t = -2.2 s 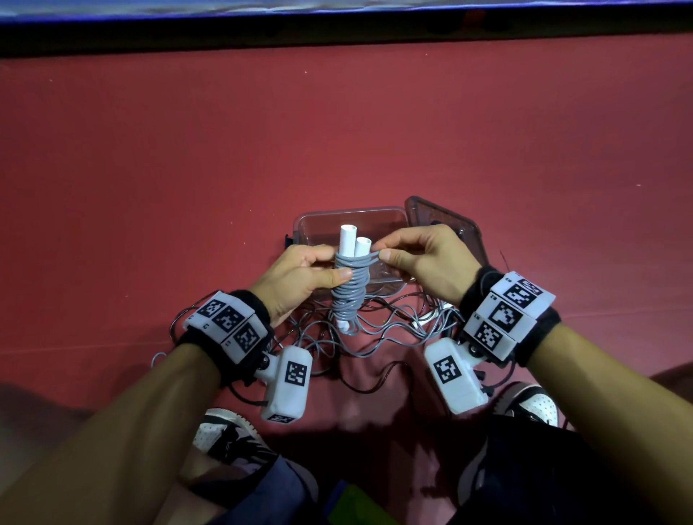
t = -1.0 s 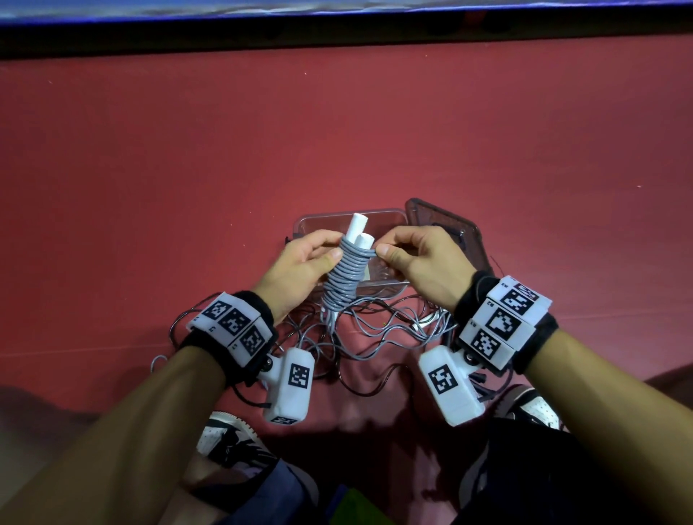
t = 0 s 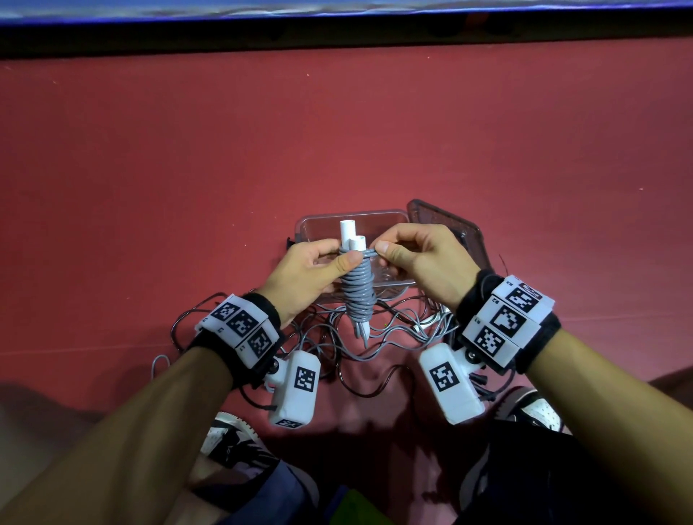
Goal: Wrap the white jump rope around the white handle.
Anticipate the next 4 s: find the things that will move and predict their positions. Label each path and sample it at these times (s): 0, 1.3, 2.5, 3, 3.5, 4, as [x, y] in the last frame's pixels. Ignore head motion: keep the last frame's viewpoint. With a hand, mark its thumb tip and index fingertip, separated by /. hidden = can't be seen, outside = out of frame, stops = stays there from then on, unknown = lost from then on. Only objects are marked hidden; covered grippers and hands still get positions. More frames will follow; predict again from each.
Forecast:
jump rope with white handles: [357, 280] [356, 284] [356, 293] stops
left hand: [359, 256]/[366, 254] [372, 282]/[375, 257] [367, 279]/[374, 252] stops
right hand: [377, 246]/[376, 258] [381, 247]/[384, 261] [384, 257]/[380, 260] [389, 252]/[382, 253] [376, 256]/[396, 251] [371, 276]/[379, 254]

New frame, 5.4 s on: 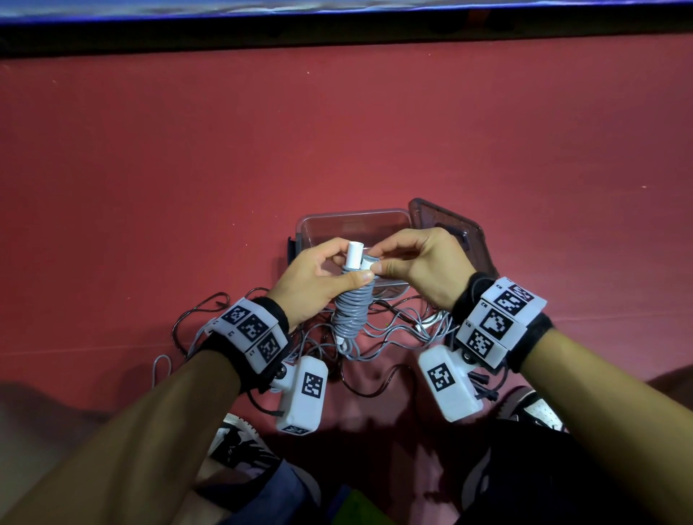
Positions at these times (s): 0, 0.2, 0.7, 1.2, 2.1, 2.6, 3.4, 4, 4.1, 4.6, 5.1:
jump rope with white handles: [352, 298] [352, 298] [352, 299] [355, 300] [353, 290] [354, 294] [360, 294] [363, 294] [364, 294] [360, 295] [350, 263]
left hand: [372, 275]/[370, 259] [375, 273]/[371, 259] [376, 275]/[373, 261] [380, 275]/[373, 263] [372, 262]/[367, 252] [372, 266]/[360, 256] [376, 275]/[365, 255] [369, 273]/[363, 255] [369, 272]/[364, 255] [366, 273]/[359, 256] [351, 248]/[344, 237]
right hand: [371, 268]/[370, 257] [369, 270]/[363, 258] [372, 270]/[363, 259] [375, 269]/[367, 260] [370, 263]/[366, 250] [364, 271]/[359, 256] [370, 271]/[374, 254] [368, 268]/[362, 257] [370, 267]/[361, 256] [364, 280]/[352, 253] [359, 268]/[360, 261]

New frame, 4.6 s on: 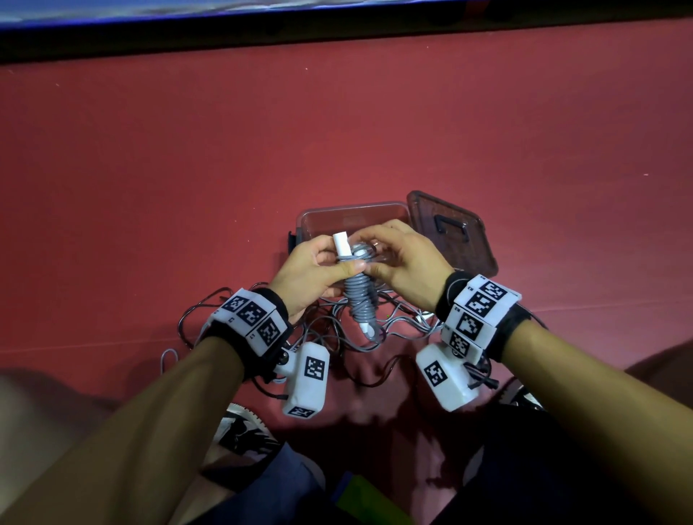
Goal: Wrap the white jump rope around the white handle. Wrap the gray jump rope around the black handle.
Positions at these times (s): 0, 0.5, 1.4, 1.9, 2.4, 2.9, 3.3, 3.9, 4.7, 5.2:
jump rope with white handles: [358, 286] [349, 254] [328, 255] [319, 266] stops
black jump rope with slim handles: hidden hidden hidden hidden hidden [450, 351] [450, 351] [451, 351] [441, 359] [436, 358]
left hand: [363, 263]/[356, 246] [348, 239]/[341, 229] [325, 258]/[318, 251] [314, 254]/[316, 246] [335, 279]/[340, 273] [383, 317]/[390, 315] [411, 345]/[415, 342] [430, 364]/[435, 348] [420, 369]/[433, 357] [417, 370]/[434, 355]
right hand: [361, 269]/[349, 243] [356, 258]/[358, 251] [341, 263]/[338, 253] [329, 272]/[322, 260] [365, 278]/[362, 273] [447, 313]/[438, 309] [448, 341]/[444, 339] [450, 355]/[448, 345] [447, 366]/[438, 358] [442, 370]/[435, 361]

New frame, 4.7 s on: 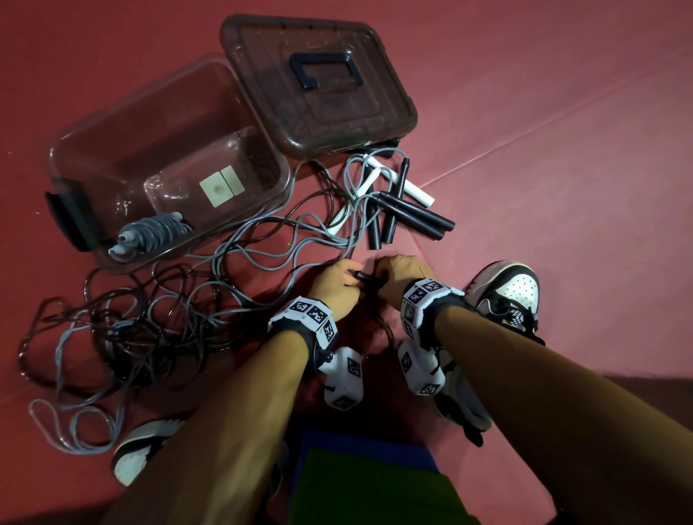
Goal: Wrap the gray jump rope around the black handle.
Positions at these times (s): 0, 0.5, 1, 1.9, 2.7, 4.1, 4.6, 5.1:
black jump rope with slim handles: [369, 279] [363, 281] [354, 284] [286, 334] [113, 437] [108, 382] [194, 386] [241, 355]
left hand: [351, 294]/[364, 271] [347, 297]/[362, 272] [346, 301]/[355, 274] [239, 283]/[257, 264] [21, 277]/[37, 252] outside/[5, 248] [201, 309]/[200, 288] [252, 335]/[251, 319]
right hand: [380, 282]/[367, 275] [375, 289]/[365, 279] [355, 294]/[353, 278] [278, 306]/[290, 292] [52, 355]/[125, 334] [109, 267]/[159, 287] [185, 300]/[188, 317] [270, 287]/[265, 300]

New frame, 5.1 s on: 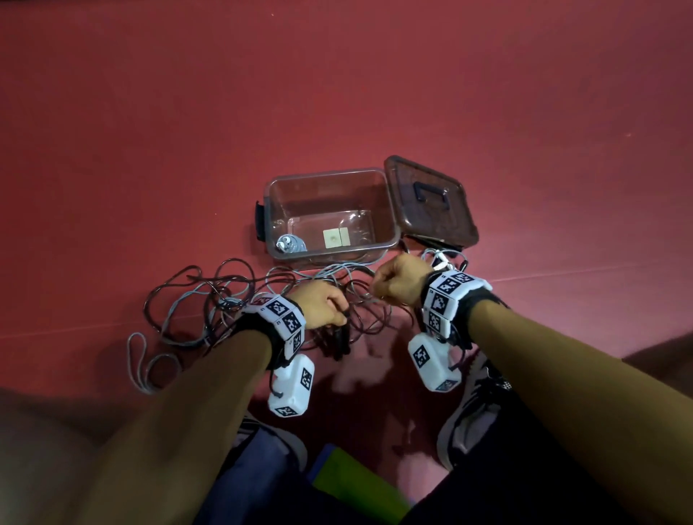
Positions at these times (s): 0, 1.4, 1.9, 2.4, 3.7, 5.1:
black jump rope with slim handles: [340, 328] [315, 368] stops
gray jump rope with black handles: hidden [407, 283] [400, 283] [386, 292] [333, 263] [335, 249]
left hand: [346, 322]/[348, 313] [389, 300]/[392, 304] [394, 289]/[398, 287] [372, 259]/[378, 257] [354, 250]/[347, 245] [330, 235]/[339, 219]
right hand: [376, 291]/[373, 296] [412, 292]/[412, 284] [407, 287]/[406, 284] [389, 267]/[391, 271] [338, 200]/[328, 186] [344, 199]/[335, 206]

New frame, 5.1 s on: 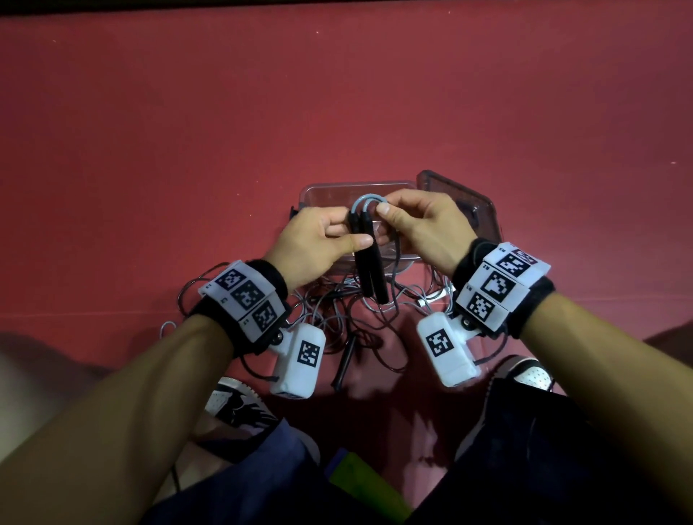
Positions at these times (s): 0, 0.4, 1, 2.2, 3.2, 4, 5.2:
gray jump rope with black handles: [369, 255] [360, 255] [363, 263] [360, 247] [358, 244] [334, 249] [350, 247]
left hand: [366, 241]/[375, 227] [364, 229]/[362, 222] [369, 237]/[373, 232] [356, 220]/[363, 221] [363, 233]/[370, 233] [341, 235]/[342, 240] [357, 238]/[374, 228]
right hand: [382, 208]/[374, 214] [367, 234]/[345, 230] [368, 239]/[379, 251] [355, 258]/[356, 260] [349, 250]/[367, 271] [365, 246]/[371, 252] [380, 228]/[380, 251]

